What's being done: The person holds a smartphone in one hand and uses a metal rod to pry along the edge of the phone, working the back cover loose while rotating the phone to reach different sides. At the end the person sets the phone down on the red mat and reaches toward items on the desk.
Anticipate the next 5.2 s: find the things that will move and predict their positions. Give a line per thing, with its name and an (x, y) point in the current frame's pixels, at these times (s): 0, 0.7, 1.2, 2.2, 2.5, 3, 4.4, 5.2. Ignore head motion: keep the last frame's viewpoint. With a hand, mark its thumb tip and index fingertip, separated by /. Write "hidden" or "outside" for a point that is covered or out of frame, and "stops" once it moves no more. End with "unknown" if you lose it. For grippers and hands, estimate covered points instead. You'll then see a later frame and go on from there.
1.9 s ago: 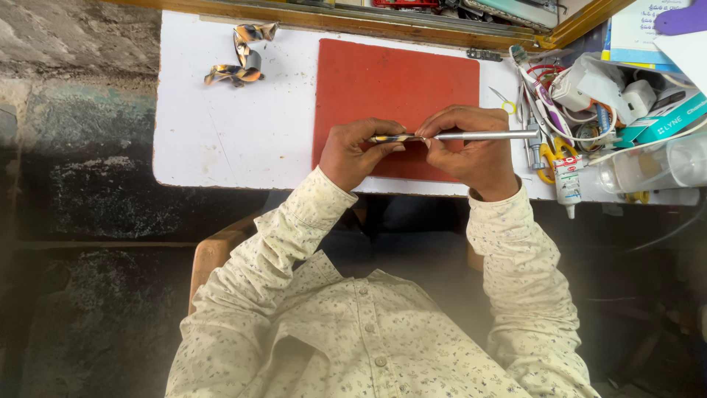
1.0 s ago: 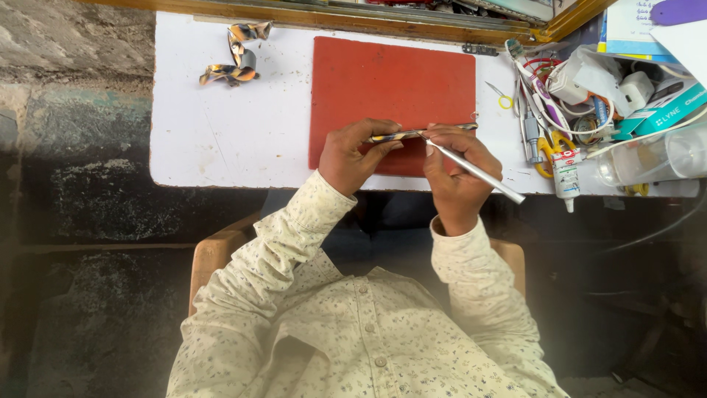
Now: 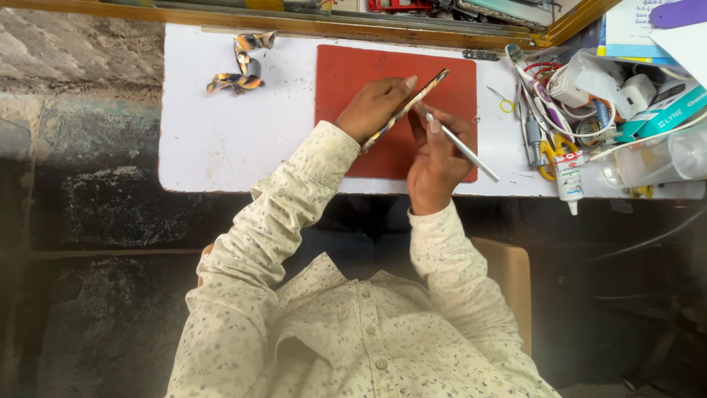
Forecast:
smartphone with orange patterned skin: (405, 109) (404, 106) (407, 111) (412, 112) (408, 111) (408, 109) (391, 89) (383, 91)
silver metal rod craft knife: (460, 145) (467, 141) (477, 129) (474, 127) (471, 119) (469, 144) (456, 151) (448, 163)
left hand: (411, 79)/(412, 104) (409, 74)/(419, 56) (412, 80)/(426, 63) (416, 82)/(430, 65) (414, 79)/(428, 61) (412, 79)/(423, 61) (390, 61)/(370, 28) (380, 65)/(356, 33)
right hand: (434, 124)/(440, 115) (422, 129)/(433, 122) (422, 136)/(423, 127) (420, 137)/(419, 130) (419, 133)/(417, 125) (415, 135)/(417, 128) (408, 130)/(415, 125) (406, 135)/(412, 133)

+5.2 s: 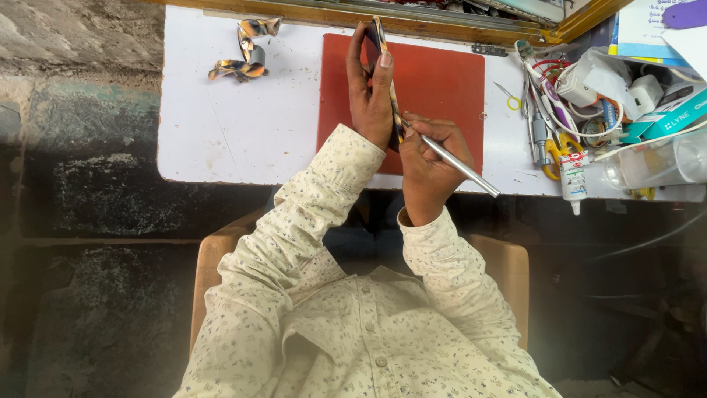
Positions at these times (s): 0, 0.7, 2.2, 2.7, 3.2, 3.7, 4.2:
smartphone with orange patterned skin: (388, 84) (386, 85) (411, 114) (417, 103) (420, 109) (420, 114) (421, 115)
silver metal rod craft knife: (452, 159) (455, 167) (532, 90) (553, 115) (542, 80) (538, 72) (533, 67)
left hand: (385, 57)/(362, 23) (384, 61)/(356, 27) (406, 75)/(429, 121) (424, 65)/(433, 92) (431, 69)/(439, 105) (435, 78)/(440, 119) (436, 79)/(440, 119)
right hand: (411, 129)/(417, 128) (414, 139)/(419, 137) (451, 93)/(456, 70) (512, 98)/(518, 69) (479, 91)/(475, 78) (472, 93)/(472, 83) (471, 95)/(467, 85)

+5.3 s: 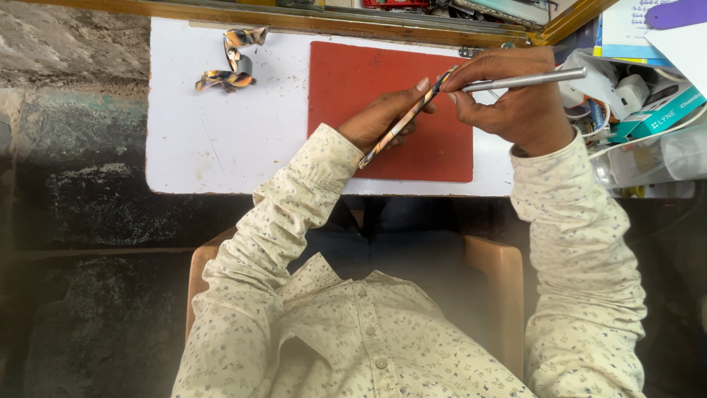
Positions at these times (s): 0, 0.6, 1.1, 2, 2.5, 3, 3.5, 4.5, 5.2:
smartphone with orange patterned skin: (409, 116) (405, 112) (404, 105) (398, 87) (393, 84) (391, 85) (391, 86) (431, 111) (417, 105)
silver metal rod craft knife: (513, 82) (505, 95) (488, 115) (462, 116) (457, 121) (457, 126) (458, 129) (539, 98) (516, 125)
left hand: (419, 79)/(430, 116) (414, 74)/(428, 110) (409, 65)/(431, 98) (385, 56)/(406, 53) (382, 59)/(398, 56) (381, 59)/(395, 62) (381, 59)/(394, 61) (370, 67)/(427, 93) (421, 72)/(419, 106)
right hand: (451, 90)/(452, 86) (450, 89)/(454, 83) (441, 91)/(447, 90) (420, 85)/(424, 79) (417, 88)/(421, 82) (416, 92)/(420, 89) (418, 96)/(423, 93) (535, 64)/(522, 51) (477, 109)/(463, 98)

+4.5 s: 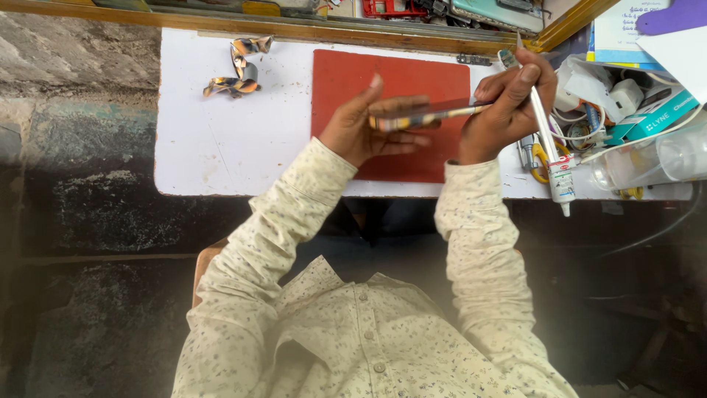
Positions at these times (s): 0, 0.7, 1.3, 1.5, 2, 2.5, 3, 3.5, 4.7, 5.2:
smartphone with orange patterned skin: (431, 115) (418, 110) (423, 113) (423, 115) (422, 116) (420, 113) (410, 101) (410, 101) (387, 90) (383, 91)
silver metal rod craft knife: (536, 102) (513, 128) (492, 132) (489, 123) (488, 114) (486, 121) (468, 153) (461, 164) (445, 164) (442, 174)
left hand: (372, 74)/(426, 99) (421, 78)/(419, 111) (430, 81)/(426, 118) (430, 84)/(427, 120) (430, 86)/(432, 119) (425, 81)/(430, 117) (412, 66)/(421, 100) (412, 66)/(419, 98) (369, 59)/(387, 85) (365, 64)/(384, 82)
right hand: (531, 69)/(519, 57) (475, 112)/(461, 102) (441, 143)/(435, 134) (442, 142)/(429, 131) (442, 138)/(428, 129) (437, 137)/(429, 129) (424, 135)/(426, 127) (422, 140)/(425, 135) (410, 139)/(413, 130) (409, 144)/(410, 135)

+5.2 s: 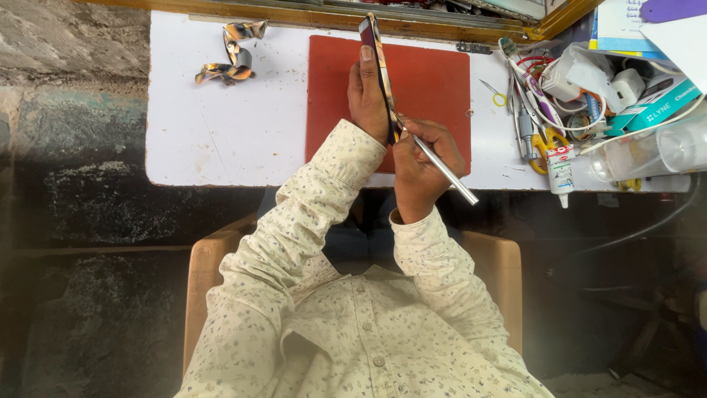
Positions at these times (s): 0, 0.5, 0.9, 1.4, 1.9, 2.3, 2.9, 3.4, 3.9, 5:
smartphone with orange patterned skin: (381, 80) (381, 81) (381, 81) (380, 81) (377, 79) (379, 83) (380, 111) stops
silver metal rod craft knife: (440, 165) (441, 168) (440, 170) (441, 172) (446, 173) (428, 161) (499, 171) (485, 160) stops
left hand: (363, 52)/(382, 71) (363, 53)/(383, 71) (362, 52)/(381, 73) (362, 51)/(381, 72) (355, 50)/(376, 72) (351, 58)/(372, 72) (350, 89)/(341, 74) (349, 94)/(340, 79) (351, 95)/(341, 81) (354, 97)/(343, 86)
right hand: (407, 134)/(408, 125) (408, 136)/(408, 127) (409, 139)/(408, 131) (407, 139)/(409, 134) (414, 137)/(418, 134) (406, 135)/(415, 119) (473, 132)/(470, 123) (443, 139)/(446, 130) (434, 135)/(437, 131) (440, 134)/(441, 128)

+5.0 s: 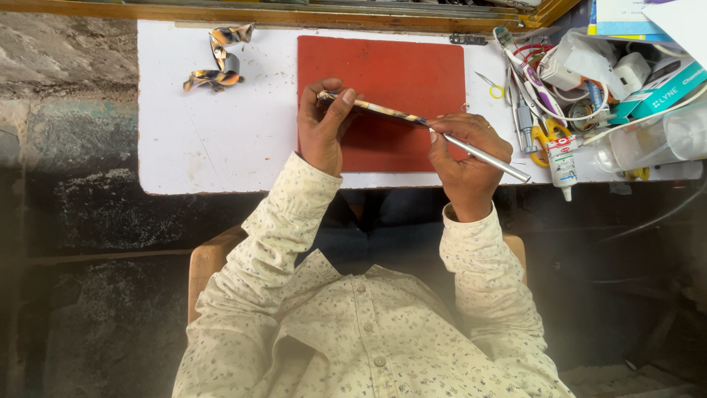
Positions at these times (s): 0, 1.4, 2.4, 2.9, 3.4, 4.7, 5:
smartphone with orange patterned skin: (377, 111) (402, 126) (404, 115) (403, 105) (407, 112) (402, 130) (411, 143)
silver metal rod craft knife: (478, 154) (466, 158) (474, 142) (519, 150) (533, 144) (526, 166) (534, 180)
left hand: (348, 96)/(337, 85) (407, 171)/(378, 140) (411, 126)/(414, 106) (413, 112)/(415, 67) (409, 132)/(402, 107) (406, 146)/(408, 128) (411, 155)/(409, 129)
right hand: (436, 130)/(436, 124) (465, 132)/(433, 123) (469, 126)/(440, 117) (503, 135)/(491, 117) (493, 138)/(493, 123) (475, 153)/(480, 136) (470, 161)/(471, 149)

